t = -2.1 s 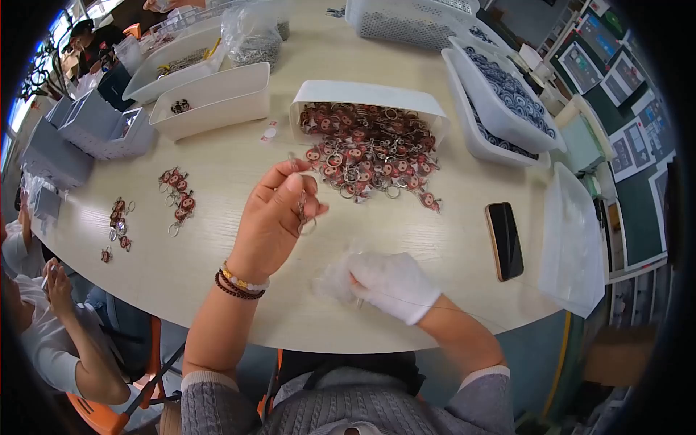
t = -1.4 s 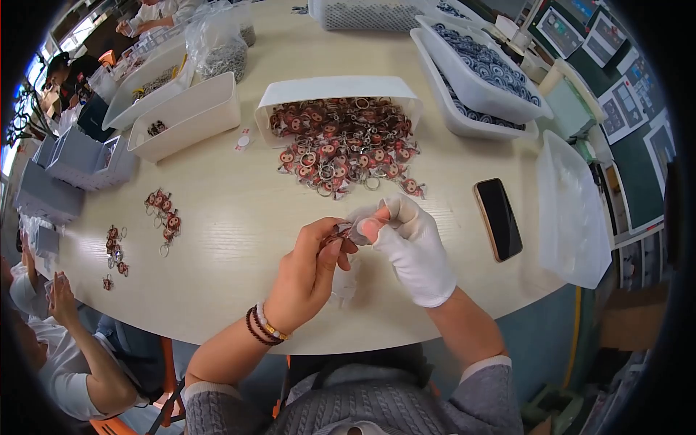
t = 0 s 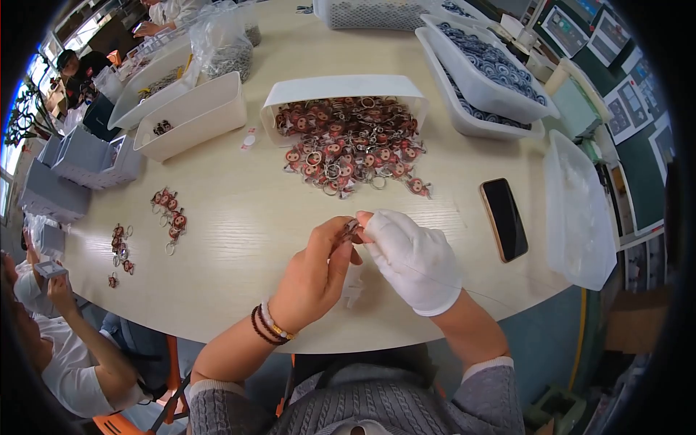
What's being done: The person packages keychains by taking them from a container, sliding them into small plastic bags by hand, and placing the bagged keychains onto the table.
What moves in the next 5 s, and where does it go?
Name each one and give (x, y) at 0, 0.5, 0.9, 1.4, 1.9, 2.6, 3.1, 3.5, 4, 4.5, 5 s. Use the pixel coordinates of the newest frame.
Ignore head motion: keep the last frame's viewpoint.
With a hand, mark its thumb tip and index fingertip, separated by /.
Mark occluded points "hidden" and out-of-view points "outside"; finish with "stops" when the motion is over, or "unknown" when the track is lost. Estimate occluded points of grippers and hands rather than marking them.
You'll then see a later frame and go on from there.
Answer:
red cartoon charm keychain: (351, 228) (354, 249) (298, 218) (161, 182) hidden hidden hidden hidden hidden hidden hidden
red cartoon charm keychain: hidden hidden hidden hidden hidden hidden hidden hidden hidden (314, 204) (360, 224)
left hand: (348, 248)/(348, 221) (361, 270)/(363, 222) (290, 226)/(302, 177) (164, 178)/(151, 153) (177, 202)/(161, 181) (314, 183)/(297, 148) (320, 182)/(306, 160) (315, 182)/(301, 161) (289, 167)/(283, 157) (319, 206)/(328, 206) (350, 237)/(350, 228)
right hand: (374, 241)/(365, 219) (369, 254)/(366, 235) (362, 304)/(377, 300) (343, 287)/(344, 280) (344, 273)/(344, 262) (356, 244)/(347, 224) (363, 237)/(359, 221) (381, 224)/(373, 206) (369, 226)/(361, 215) (377, 233)/(377, 223) (380, 214)/(378, 213)

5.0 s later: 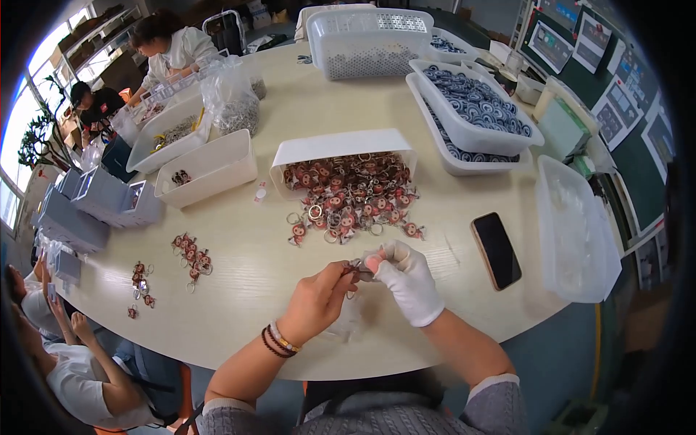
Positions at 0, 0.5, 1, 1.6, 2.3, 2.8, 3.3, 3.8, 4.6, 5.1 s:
red cartoon charm keychain: (357, 269) (355, 270) (358, 276) (350, 270) (353, 278) (350, 275) (238, 219) (271, 243) (352, 274) (349, 271)
left hand: (349, 279)/(349, 271) (351, 279)/(352, 268) (353, 287)/(354, 275) (349, 283)/(349, 255) (352, 286)/(358, 259) (340, 284)/(353, 252) (225, 218)/(233, 198) (264, 235)/(278, 217) (344, 288)/(349, 254) (339, 285)/(343, 248)
right hand: (372, 260)/(372, 258) (372, 262)/(372, 265) (374, 272)/(372, 270) (369, 273)/(361, 254) (357, 280)/(366, 275) (358, 280)/(366, 271) (335, 323)/(341, 315) (360, 277)/(353, 261) (366, 268)/(371, 262) (364, 266)/(372, 262)

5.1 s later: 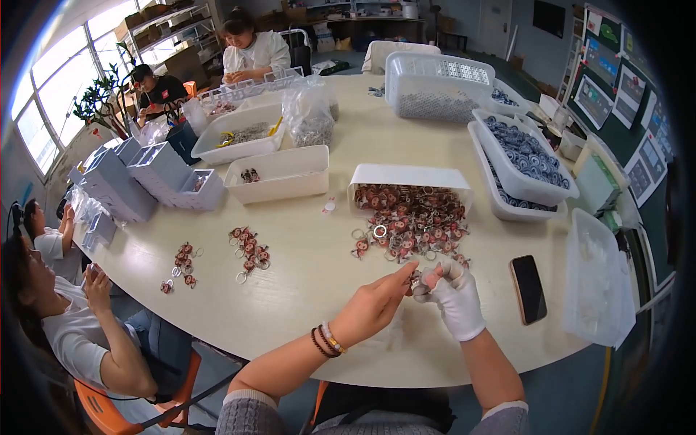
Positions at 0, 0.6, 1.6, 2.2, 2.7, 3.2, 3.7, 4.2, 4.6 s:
red cartoon charm keychain: (414, 281) (409, 277) (416, 286) (408, 274) (421, 286) (309, 220) hidden hidden hidden
red cartoon charm keychain: (361, 246) (361, 246) (361, 246) (361, 246) (361, 246) (361, 246) (361, 246) (357, 247) (395, 281)
left hand: (403, 292)/(415, 259) (403, 287)/(408, 258) (408, 298)/(419, 269) (403, 288)/(408, 262) (417, 308)/(418, 271) (301, 215)/(300, 192) (311, 235)/(301, 216) (357, 255)/(359, 243) (401, 287)/(394, 274)
right hand: (427, 277)/(434, 276) (433, 274)/(438, 274) (430, 279)/(433, 278) (437, 281)/(437, 273) (423, 292)/(432, 284) (408, 346)/(409, 333) (429, 302)/(420, 284) (429, 285)/(424, 279) (416, 295)/(412, 285)

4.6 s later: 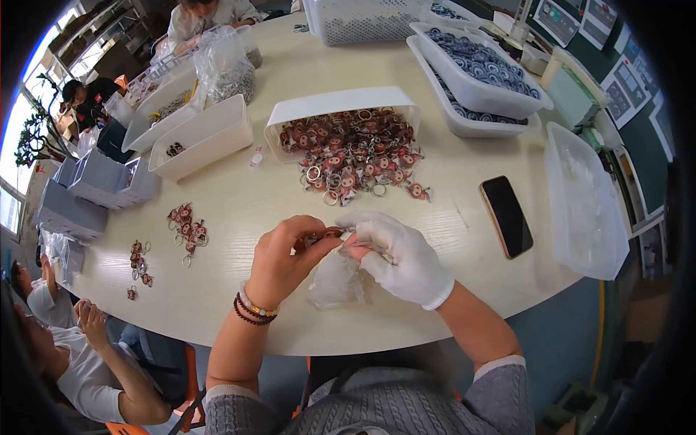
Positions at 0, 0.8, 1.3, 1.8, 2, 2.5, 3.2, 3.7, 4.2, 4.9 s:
red cartoon charm keychain: (329, 234) (343, 238) (352, 246) (354, 247) (356, 245) (359, 248) (347, 238) (351, 246) (238, 184) (312, 220)
left hand: (336, 241)/(321, 227) (343, 248)/(350, 240) (354, 257)/(360, 243) (354, 258)/(361, 251) (355, 255)/(364, 249) (360, 258)/(367, 254) (346, 252)/(351, 223) (353, 265)/(358, 224) (223, 186)/(235, 163) (314, 226)/(322, 200)
right hand: (356, 248)/(349, 236) (367, 235)/(375, 234) (367, 232)/(369, 231) (370, 237)/(372, 235) (373, 235)/(375, 233) (374, 239)/(374, 240) (371, 247)/(356, 221) (364, 252)/(363, 238) (345, 291)/(351, 279) (368, 229)/(374, 224)

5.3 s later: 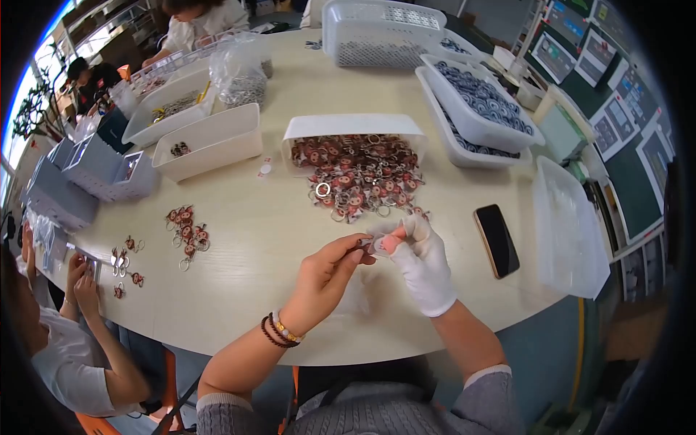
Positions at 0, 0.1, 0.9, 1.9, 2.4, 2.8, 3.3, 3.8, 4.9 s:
red cartoon charm keychain: (368, 246) (368, 245) (368, 250) (366, 249) (354, 237) (371, 251) (374, 268) (352, 261) (340, 247)
left hand: (359, 256)/(368, 239) (361, 258)/(369, 239) (363, 261)/(366, 242) (363, 261)/(367, 242) (350, 250)/(356, 225) (367, 269)/(371, 230) (372, 293)/(372, 247) (349, 275)/(341, 206) (341, 258)/(339, 225)
right hand: (385, 241)/(393, 240) (388, 239)/(392, 238) (386, 246)/(390, 245) (384, 247)/(389, 244) (402, 235)/(404, 217) (379, 256)/(383, 245) (374, 267)/(383, 260) (381, 250)/(375, 235) (385, 261)/(392, 262)

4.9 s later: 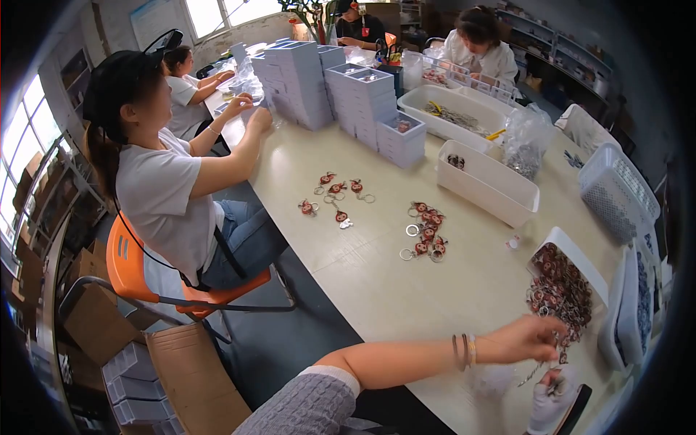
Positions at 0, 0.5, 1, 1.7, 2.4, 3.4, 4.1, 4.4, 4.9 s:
red cartoon charm keychain: hidden hidden hidden hidden (539, 330) (535, 332) (552, 357) (548, 359) (550, 353)
left hand: (553, 358)/(562, 336) (458, 217)/(462, 194) (553, 291)/(546, 282) (548, 287)/(538, 283) (545, 328)/(540, 327) (544, 326)/(546, 316) (544, 363)/(550, 355) (538, 364)/(542, 360) (543, 362)/(552, 353)
right hand: (547, 376)/(551, 379) (513, 384)/(519, 370) (546, 374)/(550, 362) (548, 369)/(548, 360) (560, 355)/(559, 355) (550, 352)/(548, 351) (565, 358)/(565, 358) (561, 362)/(562, 360) (568, 368)/(579, 354)

